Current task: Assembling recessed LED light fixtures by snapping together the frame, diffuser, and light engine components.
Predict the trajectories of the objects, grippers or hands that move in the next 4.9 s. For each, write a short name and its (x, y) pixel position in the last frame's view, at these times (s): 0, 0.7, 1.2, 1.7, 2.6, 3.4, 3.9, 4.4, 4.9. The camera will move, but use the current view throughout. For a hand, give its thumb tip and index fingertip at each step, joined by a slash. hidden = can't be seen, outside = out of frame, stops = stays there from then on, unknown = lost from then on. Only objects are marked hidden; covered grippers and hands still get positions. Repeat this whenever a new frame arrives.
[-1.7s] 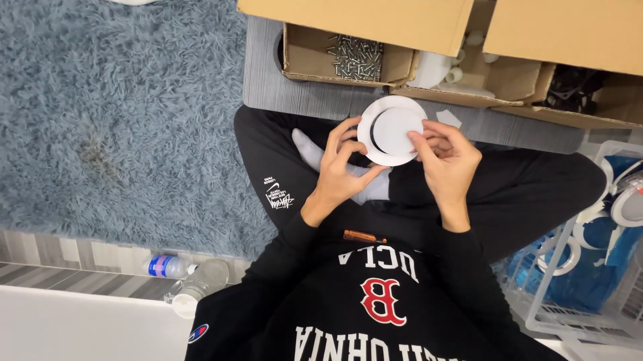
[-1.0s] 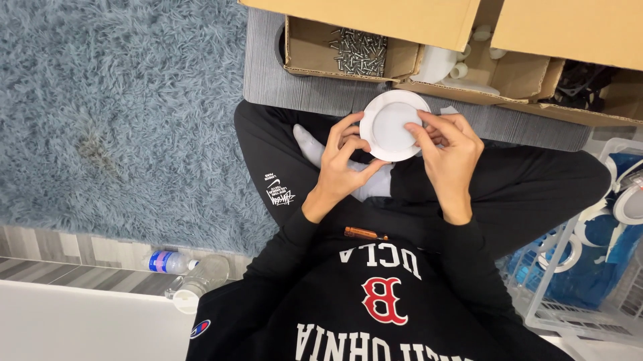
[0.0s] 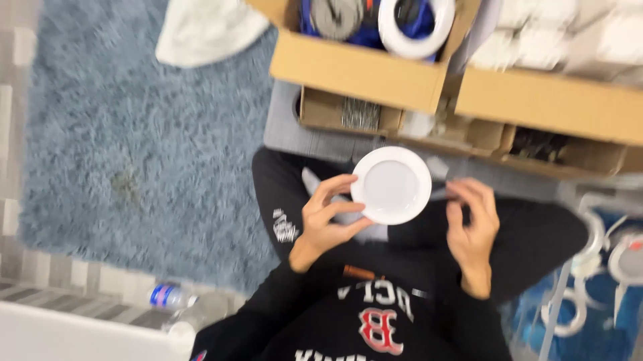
white plastic ring frame: (391, 185) (414, 83) (414, 91) stops
frosted diffuser disc: (391, 185) (413, 81) (412, 87) (412, 87) (412, 87) (412, 87) (412, 87) hidden hidden
gray LED light engine with orange clips: hidden outside outside outside (260, 38) (401, 195) (430, 123) (423, 83) (421, 83)
gray LED light engine with orange clips: hidden (336, 5) outside outside (328, 65) stops
left hand: (376, 213)/(363, 203) (393, 110)/(375, 87) (355, 28)/outside (358, 19)/outside (258, 59)/(248, 16) (400, 213)/(393, 172) (416, 143)/(410, 92) (416, 90)/(412, 57) (413, 86)/(407, 54)
right hand: (451, 197)/(448, 183) (428, 206)/(430, 201) (425, 204)/(427, 202) (425, 204)/(428, 202) (404, 210)/(402, 204) (420, 207)/(436, 187) (460, 111)/(463, 95) (447, 68)/(448, 62) (444, 67)/(443, 63)

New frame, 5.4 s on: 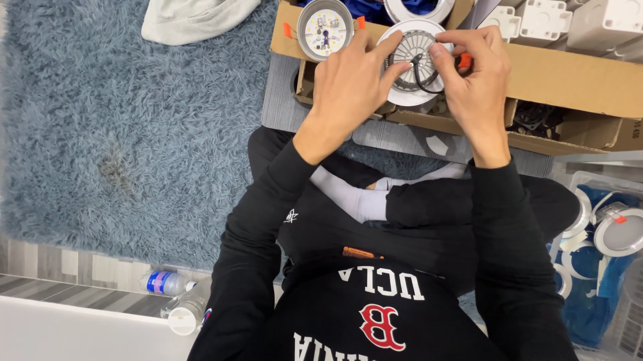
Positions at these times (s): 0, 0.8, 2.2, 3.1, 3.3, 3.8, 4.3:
white plastic ring frame: (413, 63) (427, 62) (411, 194) (413, 187) (410, 190) (410, 189) (420, 212)
gray LED light engine with orange clips: (415, 60) (422, 63) (395, 192) (397, 187) (393, 191) (394, 192) (404, 213)
left hand: (408, 64)/(397, 34) (418, 93)/(427, 51) (405, 216)/(406, 168) (408, 198)/(409, 161) (404, 200)/(405, 167) (409, 214)/(404, 167) (416, 236)/(418, 198)
right hand: (435, 46)/(436, 40) (442, 45)/(446, 37) (402, 234)/(421, 155) (409, 217)/(426, 142) (408, 223)/(422, 145) (404, 213)/(414, 141) (434, 195)/(413, 182)

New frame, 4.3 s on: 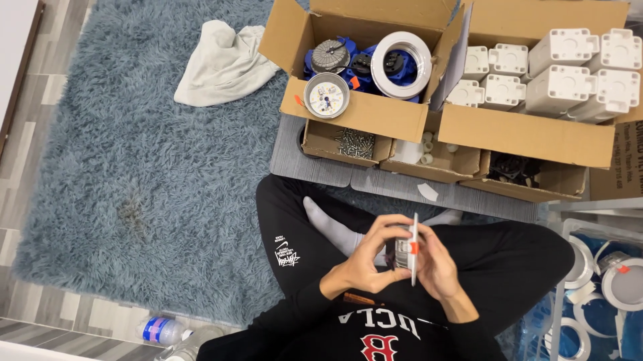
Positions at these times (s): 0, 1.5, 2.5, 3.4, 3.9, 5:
white plastic ring frame: (414, 250) (578, 261) stops
white plastic ring frame: (401, 65) (401, 65) (401, 65) (410, 44) (424, 211) (375, 207)
left hand: (411, 272)/(410, 234) (368, 239)/(371, 227) (373, 92)/(369, 81) (398, 39)/(395, 34) (383, 211)/(391, 213) (366, 226)/(365, 229)
right hand: (430, 236)/(409, 225) (583, 274)/(584, 274) (533, 233)/(543, 231) (529, 231)/(532, 231) (481, 206)/(476, 193) (409, 167)/(413, 170)

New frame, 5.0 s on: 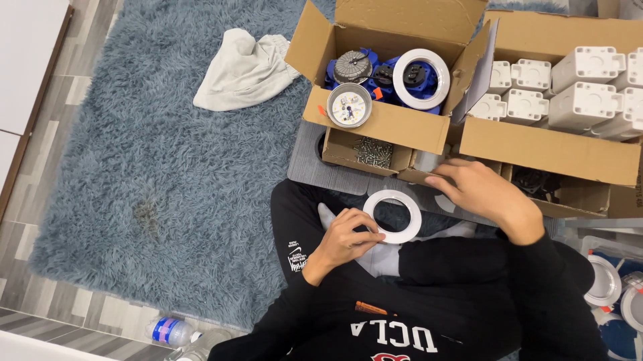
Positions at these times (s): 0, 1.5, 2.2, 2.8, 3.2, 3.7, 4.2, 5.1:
white plastic ring frame: (392, 217) (429, 159) (427, 160) (429, 157) (430, 156) (429, 157) (428, 156) (446, 166)
frosted diffuser disc: (428, 160) (486, 176) (450, 160) (438, 160) (430, 153) (430, 154) (428, 157) (446, 167)
left hand: (383, 235)/(381, 239) (418, 190)/(415, 186) (443, 192)/(446, 154) (443, 181)/(447, 148) (435, 178)/(435, 144) (434, 179)/(435, 144) (434, 181)/(432, 149) (450, 190)/(450, 162)
right hand: (428, 179)/(431, 181) (497, 185)/(510, 172) (461, 172)/(470, 154) (450, 169)/(456, 150) (448, 170)/(467, 140) (454, 166)/(467, 141) (448, 165)/(454, 148) (456, 165)/(470, 148)

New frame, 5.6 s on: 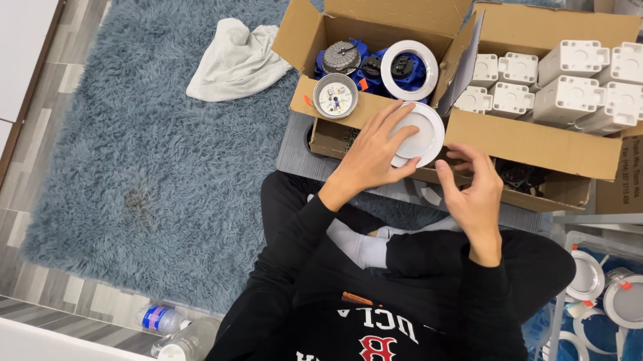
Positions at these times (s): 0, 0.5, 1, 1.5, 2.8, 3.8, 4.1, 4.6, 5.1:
gray LED light engine with orange clips: (336, 96) (336, 96) (336, 96) (392, 197) (415, 136) (413, 136) (411, 137) (413, 138) (413, 208)
white plastic ring frame: (412, 134) (410, 136) (410, 136) (410, 136) (410, 136) (410, 136) (409, 137) (415, 137) (427, 211)
left hand: (417, 158)/(417, 129) (384, 139)/(384, 99) (346, 113)/(342, 76) (394, 221)/(406, 179) (409, 140)/(407, 117) (408, 140)/(405, 120) (407, 149)/(416, 117) (408, 162)/(426, 121) (414, 246)/(416, 179)
right hand: (439, 161)/(455, 143) (437, 169)/(448, 155) (438, 173)/(446, 161) (402, 207)/(414, 188) (431, 131)/(431, 120) (426, 134)/(430, 122) (423, 134)/(427, 121) (424, 135)/(447, 114) (401, 261)/(453, 171)

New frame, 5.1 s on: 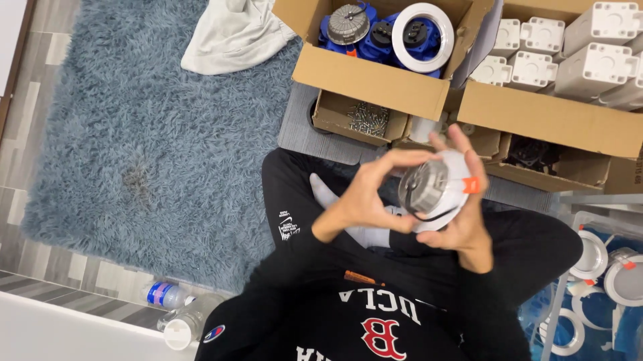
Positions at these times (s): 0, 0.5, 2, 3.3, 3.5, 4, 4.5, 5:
gray LED light engine with orange clips: (425, 188) (411, 204) (406, 217) (403, 227) (405, 231) (455, 234) (640, 265) outside
white plastic ring frame: (441, 191) (425, 198) (420, 215) (413, 224) (415, 226) (471, 232) (632, 278) outside
left hand: (424, 227)/(429, 157) (414, 225)/(419, 176) (411, 242)/(414, 193) (406, 250)/(406, 203) (409, 251)/(409, 210) (408, 258)/(412, 206) (365, 207)/(366, 194) (370, 206)/(371, 199)
right hand: (409, 241)/(470, 148) (408, 234)/(437, 160) (423, 252)/(422, 180) (414, 253)/(413, 193) (418, 256)/(415, 195) (481, 258)/(457, 201) outside outside

